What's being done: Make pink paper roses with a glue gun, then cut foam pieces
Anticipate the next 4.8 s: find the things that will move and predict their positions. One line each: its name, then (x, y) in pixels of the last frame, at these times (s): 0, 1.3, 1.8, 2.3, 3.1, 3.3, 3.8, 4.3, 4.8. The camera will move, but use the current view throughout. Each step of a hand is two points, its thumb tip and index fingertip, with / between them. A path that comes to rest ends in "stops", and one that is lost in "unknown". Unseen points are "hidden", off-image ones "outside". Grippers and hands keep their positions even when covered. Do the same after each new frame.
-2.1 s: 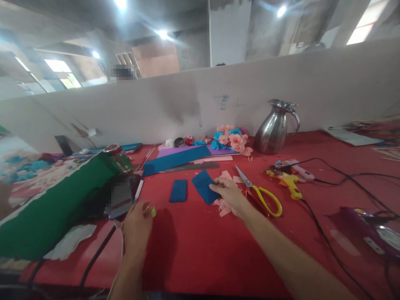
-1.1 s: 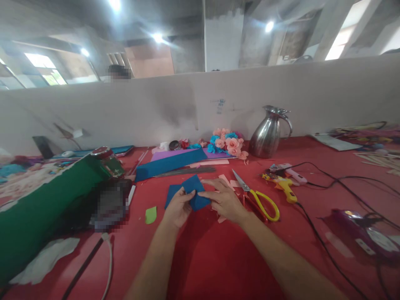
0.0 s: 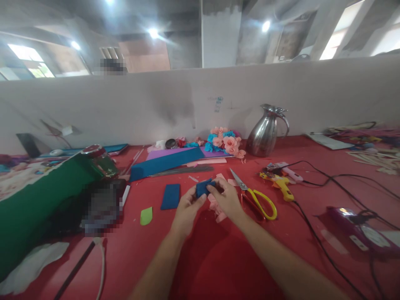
green petal template: (146, 216) (146, 216) (146, 216) (146, 216) (147, 215) (147, 215) (200, 186) (203, 193) (204, 191)
left hand: (207, 195)/(207, 184) (202, 198)/(200, 183) (198, 194)/(198, 192) (197, 194)/(199, 191) (153, 206)/(154, 203) (144, 216)/(142, 218) (196, 183)/(196, 184) (200, 188)/(200, 188) (199, 188)/(199, 187)
right hand: (209, 186)/(210, 189) (203, 194)/(201, 189) (205, 194)/(203, 191) (207, 193)/(203, 194) (209, 189)/(209, 188) (210, 188)/(210, 187) (204, 190)/(203, 188) (203, 193)/(202, 192) (205, 195)/(203, 192)

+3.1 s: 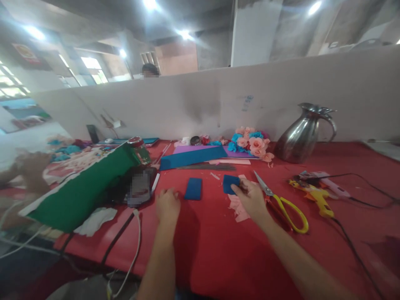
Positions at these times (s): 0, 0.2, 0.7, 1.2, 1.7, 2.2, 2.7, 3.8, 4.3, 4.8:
small blue foam piece: (231, 184) (231, 184) (227, 187) (226, 183) (227, 184) (224, 187) (226, 184) (224, 186) stops
green petal template: (173, 200) (173, 200) (225, 181) (227, 188) (228, 186) (226, 187) (228, 184) (226, 187) (224, 185) (223, 185)
left hand: (178, 192)/(178, 190) (170, 200)/(168, 201) (220, 178)/(220, 179) (223, 184)/(222, 184) (222, 183)/(221, 183) (221, 182)/(217, 177) (226, 186)/(220, 173) (224, 187)/(221, 186) (225, 185)/(225, 183) (227, 187)/(225, 183)

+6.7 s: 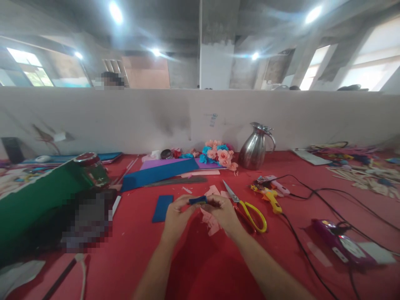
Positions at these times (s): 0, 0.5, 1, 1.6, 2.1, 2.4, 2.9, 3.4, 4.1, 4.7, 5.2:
small blue foam piece: (198, 200) (190, 199) (181, 196) (176, 192) (178, 194) (180, 193) (181, 195) (181, 195) (190, 196) (189, 197) (187, 199)
green petal template: (199, 204) (190, 199) (181, 196) (176, 193) (178, 195) (179, 195) (180, 196) (180, 196) (189, 199) stops
scissors with yellow and red handles: (241, 207) (237, 205) (235, 197) (207, 209) (210, 209) (209, 210) (208, 212) (209, 214) (212, 209) stops
left hand: (199, 205)/(200, 202) (193, 198)/(194, 196) (182, 195)/(180, 195) (179, 192)/(177, 194) (181, 193)/(179, 196) (181, 193)/(178, 193) (181, 193)/(180, 194) (182, 193)/(179, 194) (191, 196)/(188, 199) stops
right hand: (202, 205)/(201, 206) (240, 217)/(236, 209) (234, 215)/(234, 192) (205, 231)/(206, 205) (206, 225)/(206, 210) (205, 228)/(206, 212) (205, 226)/(206, 219) (206, 222)/(207, 221) (207, 227)/(209, 210) (212, 224)/(208, 216) (212, 221)/(209, 219)

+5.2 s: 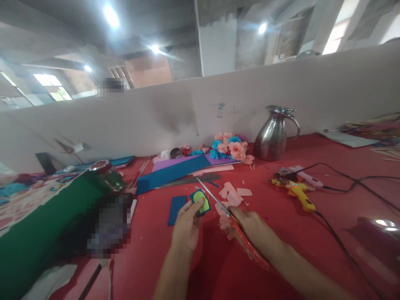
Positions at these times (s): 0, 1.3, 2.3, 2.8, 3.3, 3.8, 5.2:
small blue foam piece: (200, 203) (222, 208) (198, 203) (199, 203) (199, 203) stops
green petal template: (201, 202) (224, 211) (199, 203) (199, 204) (199, 204) (201, 204) (203, 210)
scissors with yellow and red handles: (230, 216) (245, 201) (228, 215) (229, 218) (229, 218) (229, 219) (232, 214)
left hand: (204, 200)/(199, 200) (225, 208)/(222, 206) (199, 199)/(194, 200) (198, 198)/(193, 199) (199, 200)/(193, 202) (202, 199)/(197, 200) (204, 204)/(201, 201)
right hand: (230, 225)/(227, 223) (229, 214)/(236, 201) (225, 231)/(223, 210) (227, 228)/(226, 217) (224, 238)/(225, 217) (230, 229)/(225, 217) (229, 239)/(227, 210)

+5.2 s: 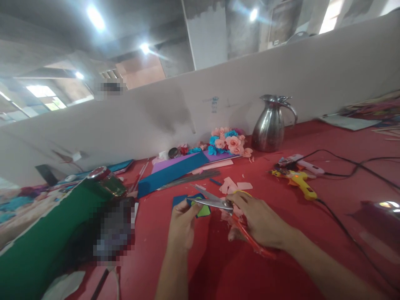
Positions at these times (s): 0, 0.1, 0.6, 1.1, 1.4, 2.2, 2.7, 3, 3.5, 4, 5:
small blue foam piece: (199, 204) (200, 204) (202, 206) (201, 207) (203, 207) (202, 212) (205, 212) (221, 216) (210, 205) (202, 204) (200, 209)
green petal template: (202, 208) (203, 209) (204, 209) (203, 211) (205, 211) (204, 217) (207, 215) (222, 222) (212, 208) (203, 210) (202, 214)
scissors with yellow and red handles: (232, 210) (232, 210) (234, 215) (234, 216) (235, 216) (236, 216) (236, 205) (242, 199) (241, 203) (232, 211) (234, 216)
left hand: (202, 202)/(200, 199) (203, 202)/(200, 199) (205, 203)/(202, 200) (205, 205)/(202, 202) (207, 205)/(206, 202) (207, 210)/(205, 208) (211, 210)/(209, 209) (228, 218)/(225, 203) (214, 201)/(212, 200) (204, 204)/(198, 206) (204, 204)/(202, 203)
right hand: (230, 235)/(227, 206) (230, 234)/(227, 207) (232, 229)/(228, 216) (236, 229)/(229, 221) (232, 230)/(230, 216) (236, 227)/(236, 221) (227, 218)/(228, 206) (228, 218)/(233, 200) (227, 219)/(229, 199) (228, 240)/(227, 209) (240, 229)/(231, 222)

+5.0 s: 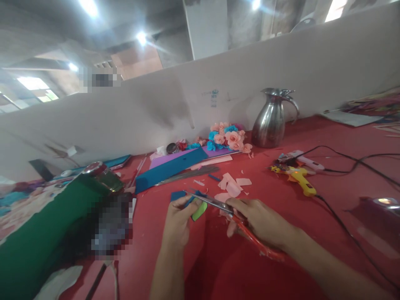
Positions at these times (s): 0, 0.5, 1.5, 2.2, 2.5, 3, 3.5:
small blue foam piece: (198, 205) (197, 205) (217, 211) (213, 198) (196, 196) stops
green petal template: (199, 210) (200, 209) (219, 216) (213, 201) (198, 200) (198, 203) (197, 204)
scissors with yellow and red handles: (233, 212) (232, 212) (240, 193) (243, 195) (232, 203) (232, 209) (233, 213)
left hand: (202, 201)/(199, 199) (202, 202)/(199, 201) (225, 211)/(224, 208) (217, 199)/(215, 198) (202, 196)/(198, 198) (199, 200)/(196, 201) (199, 200)/(196, 199)
right hand: (238, 225)/(229, 218) (229, 234)/(227, 213) (228, 216)/(233, 195) (229, 202)/(234, 192) (228, 230)/(228, 201) (229, 227)/(227, 210) (235, 224)/(232, 219)

